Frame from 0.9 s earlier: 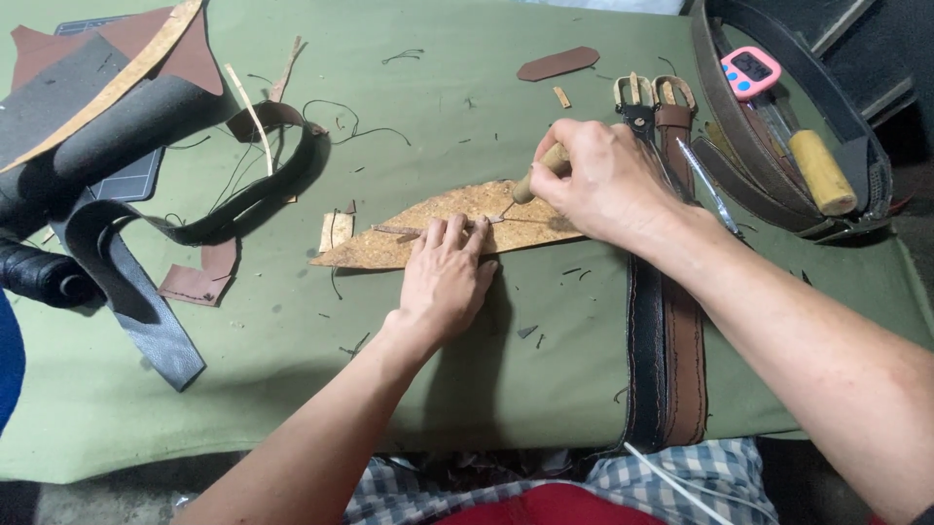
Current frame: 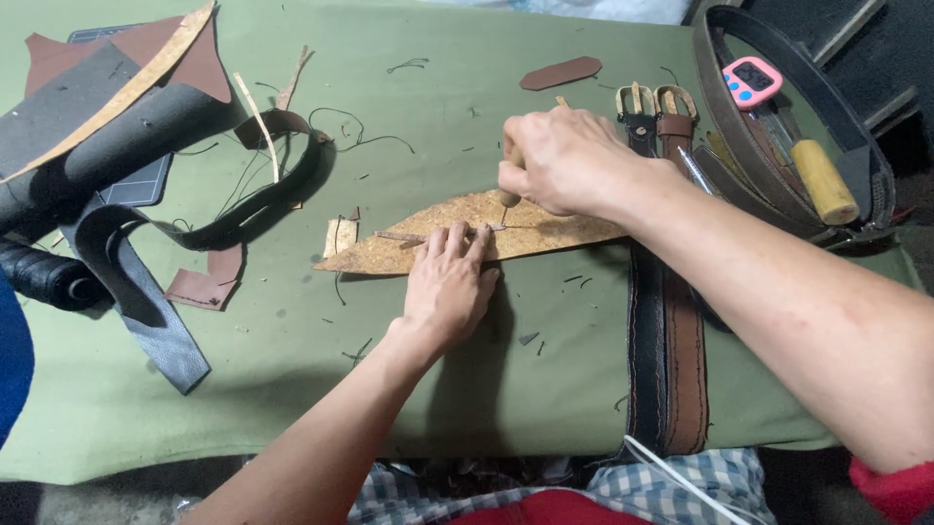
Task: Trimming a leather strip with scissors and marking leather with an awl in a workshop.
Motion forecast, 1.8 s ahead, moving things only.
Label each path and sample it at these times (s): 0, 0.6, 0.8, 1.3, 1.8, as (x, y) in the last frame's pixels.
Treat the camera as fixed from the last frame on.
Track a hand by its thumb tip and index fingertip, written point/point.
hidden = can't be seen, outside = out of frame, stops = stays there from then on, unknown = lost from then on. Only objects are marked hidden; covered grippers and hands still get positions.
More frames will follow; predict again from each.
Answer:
wooden-handled awl: (511, 187) (503, 184) (499, 188) (493, 179) (486, 170)
left hand: (495, 277)/(485, 233) (481, 218)/(470, 184) (494, 216)/(488, 197) (504, 178)/(497, 146) (503, 179)/(490, 179)
right hand: (507, 168)/(519, 177) (498, 164)/(508, 170) (499, 165)/(511, 169) (501, 154)/(506, 150) (778, 166)/(767, 164)

